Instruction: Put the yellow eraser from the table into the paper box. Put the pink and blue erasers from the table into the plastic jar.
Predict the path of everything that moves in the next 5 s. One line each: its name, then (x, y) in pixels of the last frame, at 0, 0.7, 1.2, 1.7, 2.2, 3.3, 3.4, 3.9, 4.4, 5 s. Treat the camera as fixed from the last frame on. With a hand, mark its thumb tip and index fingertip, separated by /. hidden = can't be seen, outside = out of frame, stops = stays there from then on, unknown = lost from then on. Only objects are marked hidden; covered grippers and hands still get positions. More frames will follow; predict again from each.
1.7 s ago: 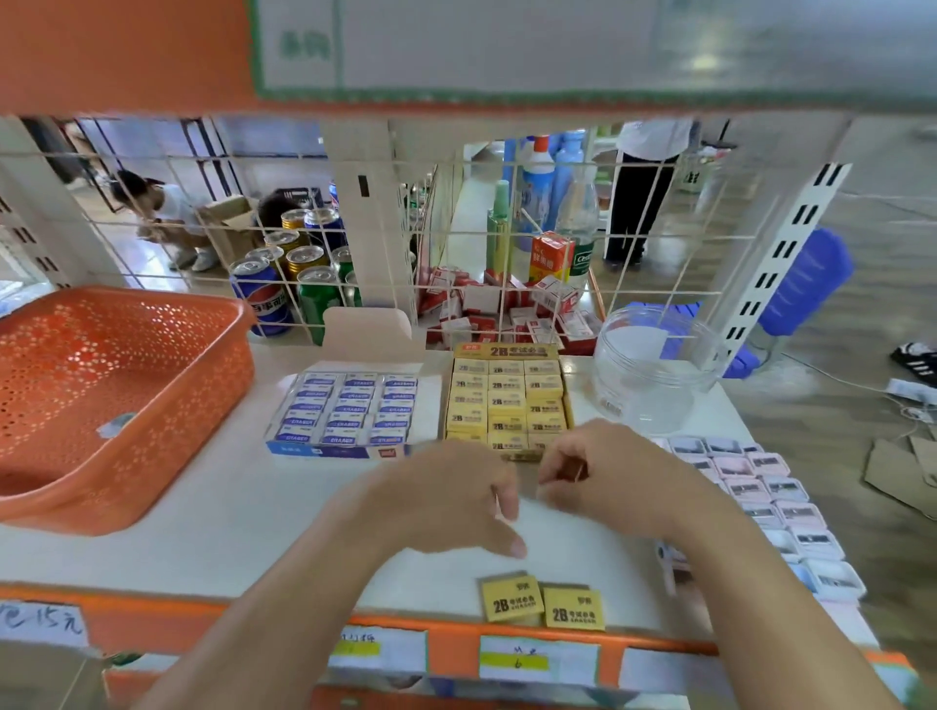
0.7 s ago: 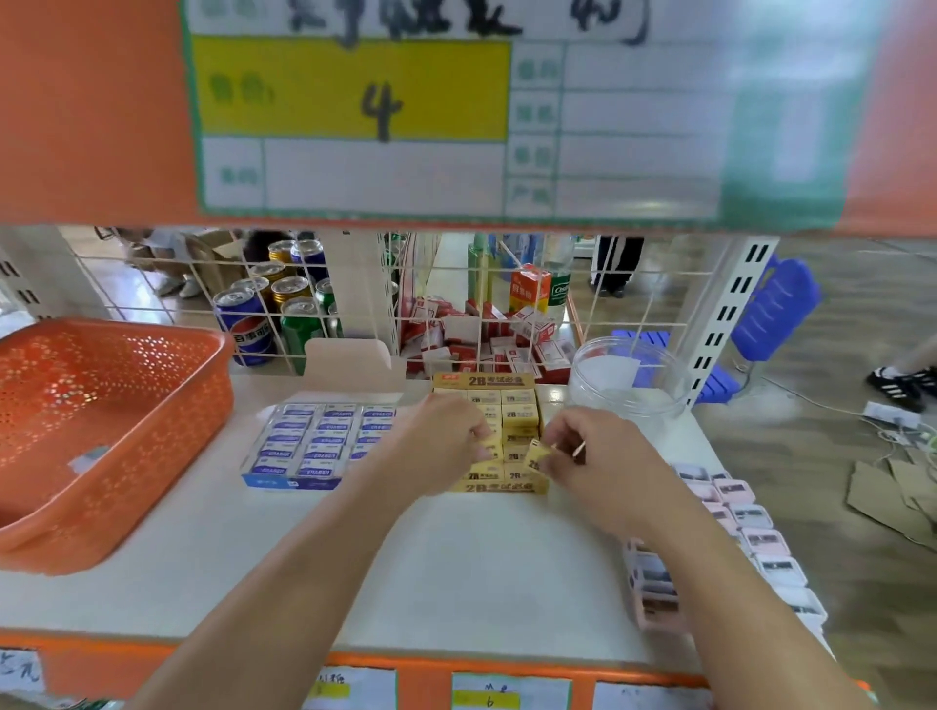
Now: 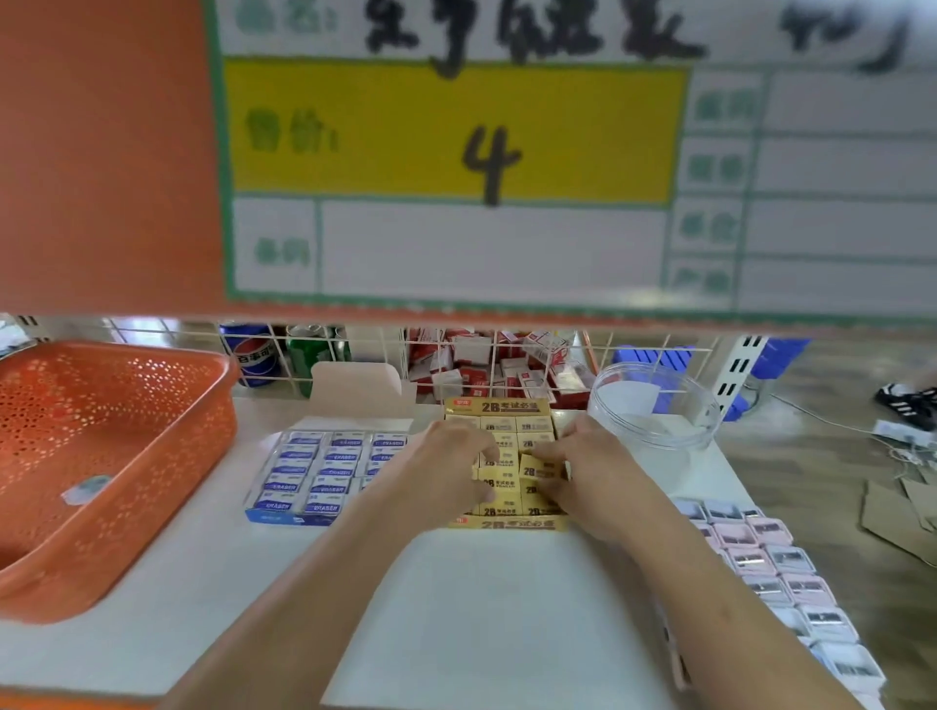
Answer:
white pencil sharpener: hidden hidden hidden hidden (650, 516) (659, 409) (655, 415) hidden hidden hidden
pale pink pencil sharpener: hidden hidden hidden hidden (690, 517) (682, 415) (676, 420) hidden hidden hidden
pale blue pencil sharpener: hidden hidden hidden hidden hidden hidden hidden (727, 510) (719, 513) (696, 420)
left hand: (502, 489)/(502, 453) (504, 491)/(503, 449) (523, 488)/(516, 445) (692, 500)/(662, 469) (662, 502)/(644, 487) (663, 400)/(652, 389) (662, 404)/(650, 393) (686, 480)/(666, 483) (680, 529)/(654, 526) (666, 501)/(656, 503)
right hand: (538, 468)/(527, 449) (554, 465)/(539, 455) (563, 469)/(553, 459) (695, 495)/(685, 490) (694, 497)/(667, 487) (685, 406)/(680, 400) (682, 411)/(678, 400) (726, 504)/(709, 485) (720, 501)/(688, 482) (689, 411)/(699, 411)

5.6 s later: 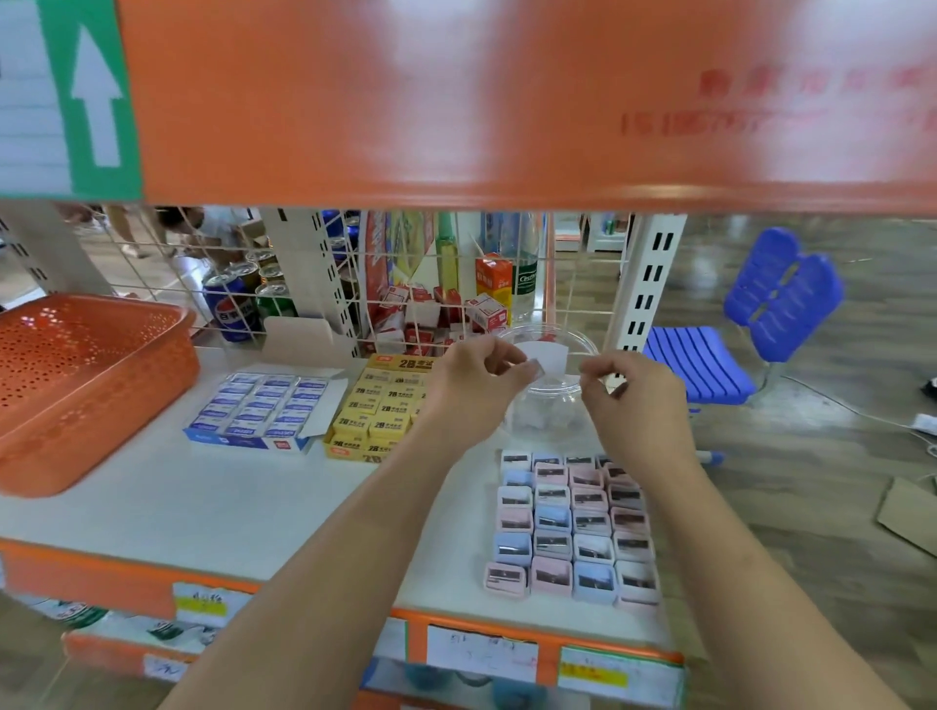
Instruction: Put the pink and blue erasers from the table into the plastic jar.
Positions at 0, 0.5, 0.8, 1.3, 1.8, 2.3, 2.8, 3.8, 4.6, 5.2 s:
pink pencil sharpener: (550, 473) (548, 469) (541, 470) (539, 468) (519, 434) (535, 374) hidden hidden hidden hidden
white pencil sharpener: (514, 496) (514, 496) (514, 496) (514, 496) (517, 495) (517, 493) (511, 470) (510, 389) hidden hidden
pink pencil sharpener: hidden hidden hidden hidden hidden (580, 478) (579, 474) (563, 392) hidden hidden
left hand: (538, 358)/(528, 363) (525, 349)/(520, 359) (501, 374)/(499, 377) (511, 451)/(491, 477) (513, 482)/(504, 492) (507, 474)/(506, 491) (503, 457)/(504, 469) (514, 378)/(510, 386) (545, 467)/(537, 470) (548, 463)/(540, 480)
right hand: (590, 370)/(578, 363) (540, 467)/(537, 458) (536, 463)/(542, 457) (530, 450)/(521, 446) (517, 422)/(511, 426) (539, 349)/(545, 355) (567, 452)/(569, 460) (558, 374)/(555, 378) (565, 358)/(561, 355) (575, 482)/(568, 491)

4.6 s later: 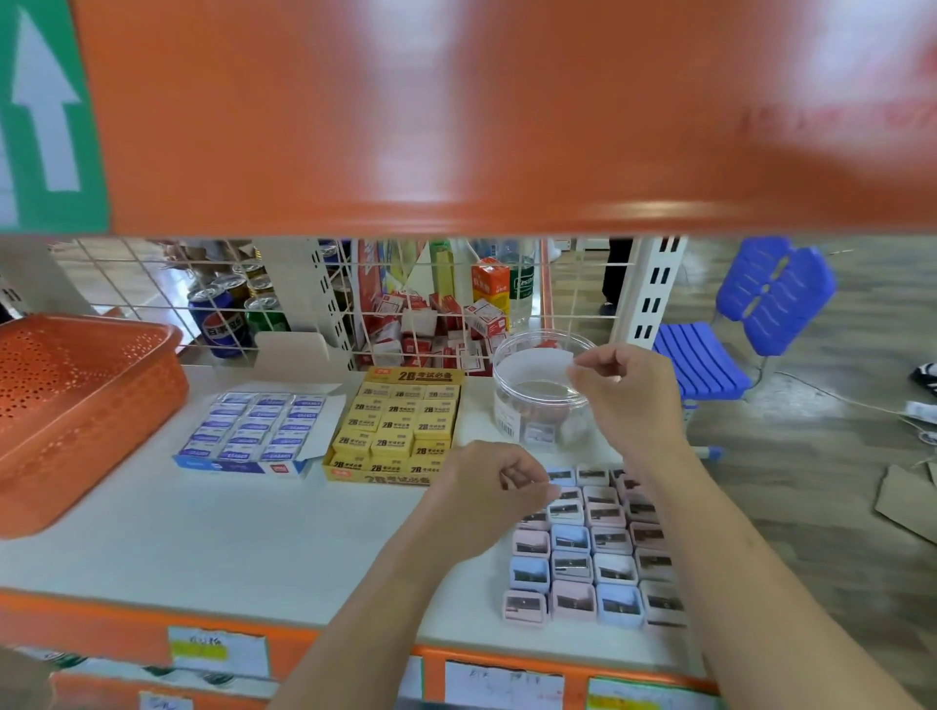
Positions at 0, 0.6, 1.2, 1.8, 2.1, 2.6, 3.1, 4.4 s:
white pencil sharpener: (565, 511) (561, 499) (542, 369) hidden hidden hidden hidden hidden
pink pencil sharpener: (605, 514) (601, 506) (586, 478) (585, 378) hidden hidden hidden hidden
white pencil sharpener: hidden hidden (527, 474) (527, 474) (527, 474) (527, 474) (528, 475) (517, 401)
left hand: (559, 482)/(551, 486) (561, 478)/(554, 496) (541, 357)/(535, 367) (528, 370)/(528, 390) (512, 381)/(515, 384) (527, 462)/(508, 484) (528, 468)/(513, 474) (510, 393)/(502, 401)
right hand: (574, 367)/(570, 364) (591, 497)/(585, 507) (590, 453)/(581, 471) (578, 366)/(584, 365) (555, 366)/(559, 371) (617, 423)/(616, 431) (612, 468)/(621, 443) (620, 446)/(618, 441)

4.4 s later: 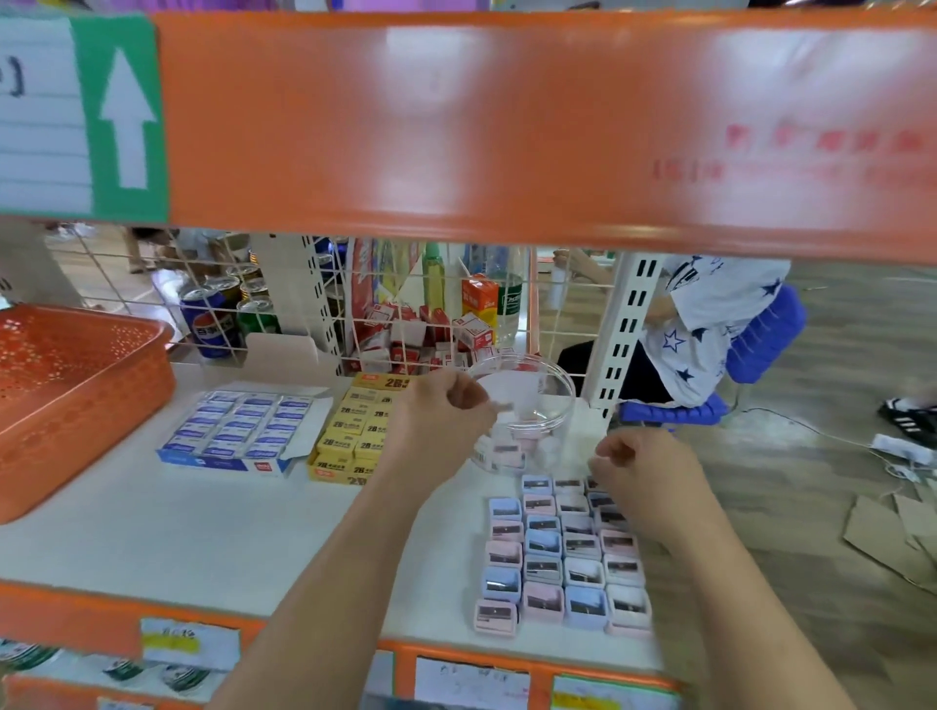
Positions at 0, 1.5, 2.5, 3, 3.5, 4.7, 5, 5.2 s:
white pencil sharpener: (599, 477) (552, 435) hidden hidden hidden hidden hidden hidden
blue pencil sharpener: (504, 508) (497, 506) (507, 389) hidden hidden hidden hidden hidden
blue pencil sharpener: (536, 485) (536, 485) (536, 485) (536, 485) (514, 481) hidden hidden hidden
left hand: (492, 401)/(484, 408) (498, 487)/(484, 506) (509, 370)/(500, 390) (510, 448)/(488, 476) (510, 474)/(500, 478) (509, 386)/(492, 381) (530, 431)/(507, 459) (538, 484)/(526, 485)
right hand: (594, 457)/(593, 452) (546, 433)/(553, 426) (595, 460)/(601, 469) (573, 486)/(594, 491) (581, 454)/(595, 468) (598, 450)/(601, 468) (581, 490)/(596, 487) (577, 490)/(585, 500)

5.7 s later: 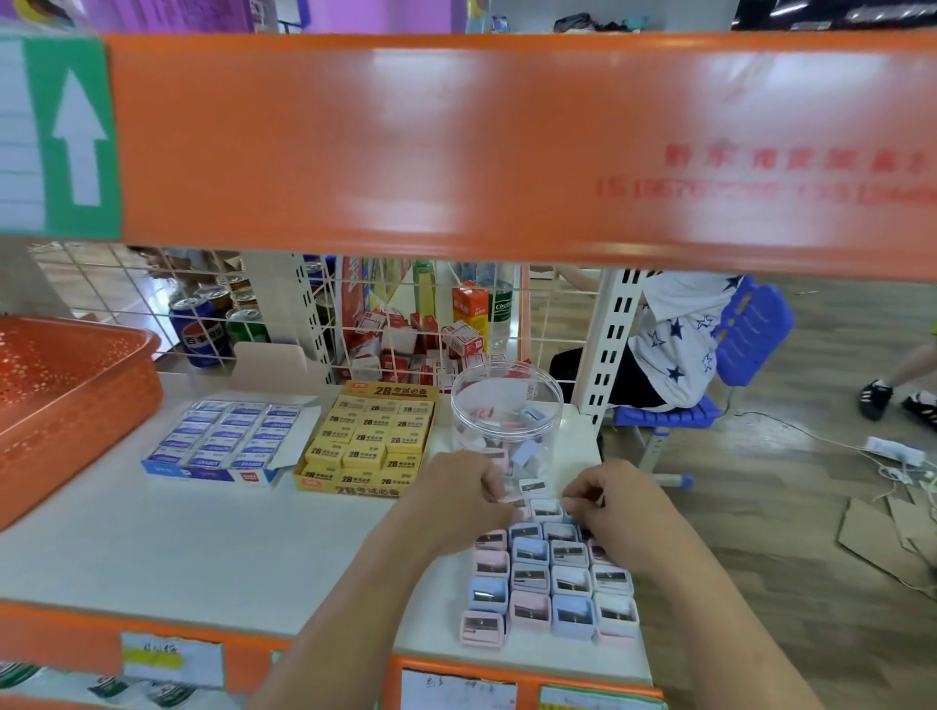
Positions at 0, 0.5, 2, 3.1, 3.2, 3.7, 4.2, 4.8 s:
pink pencil sharpener: (514, 508) (501, 415) hidden hidden hidden hidden hidden hidden
pink pencil sharpener: (492, 539) (492, 539) (492, 537) (465, 413) hidden hidden hidden hidden
white pencil sharpener: (546, 509) (546, 509) (546, 509) (542, 473) (531, 455) (524, 408) hidden hidden
pink pencil sharpener: (490, 562) (490, 562) (490, 562) (490, 562) (490, 562) (493, 560) (488, 547) (501, 406)
left hand: (523, 508)/(500, 498) (510, 407)/(485, 420) (498, 522)/(487, 532) (466, 403)/(461, 430) (466, 433)/(435, 463) (506, 540)/(479, 555) (500, 523)/(480, 541) (507, 389)/(500, 399)
right hand: (570, 498)/(562, 508) (569, 497)/(566, 515) (544, 472)/(544, 482) (562, 467)/(554, 480) (540, 446)/(539, 459) (535, 396)/(539, 397) (527, 499)/(540, 520) (537, 490)/(523, 498)

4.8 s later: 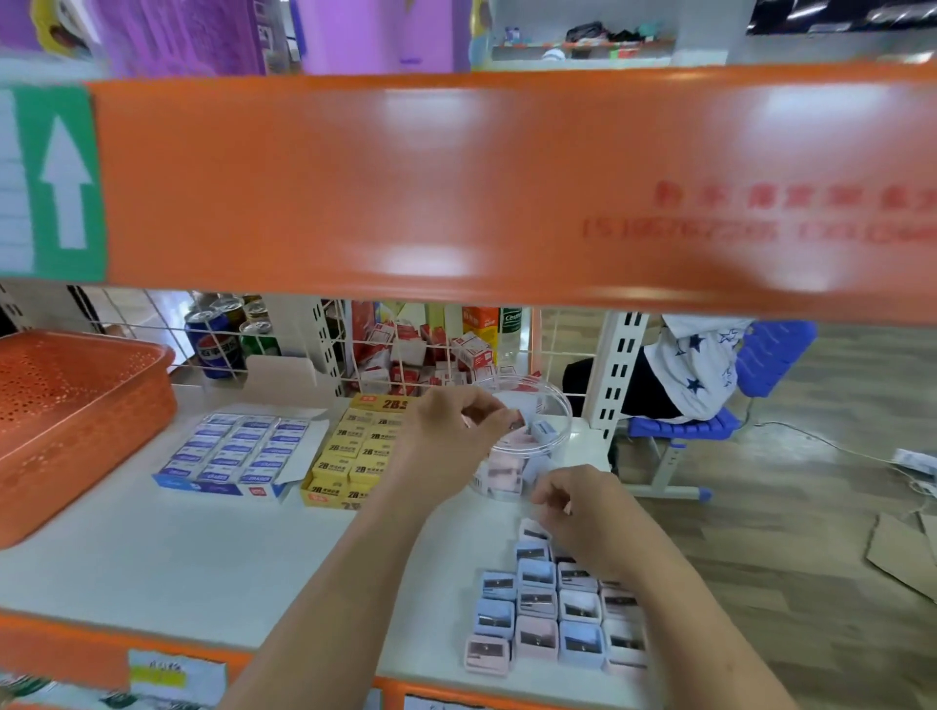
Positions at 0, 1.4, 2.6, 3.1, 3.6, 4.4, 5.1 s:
blue pencil sharpener: (493, 616) (499, 607) (497, 580) (499, 461) hidden hidden hidden
pale blue pencil sharpener: hidden hidden hidden (489, 576) (490, 577) (492, 418) hidden
left hand: (515, 405)/(508, 414) (514, 579)/(501, 573) (523, 564)/(486, 565) (510, 446)/(501, 444) (487, 405)/(493, 406) (448, 483)/(446, 494) (497, 609)/(481, 600)
right hand: (547, 507)/(532, 515) (532, 451)/(530, 457) (537, 407)/(536, 419) (569, 430)/(562, 420) (498, 552)/(500, 555) (509, 403)/(507, 411) (503, 473)/(507, 483)

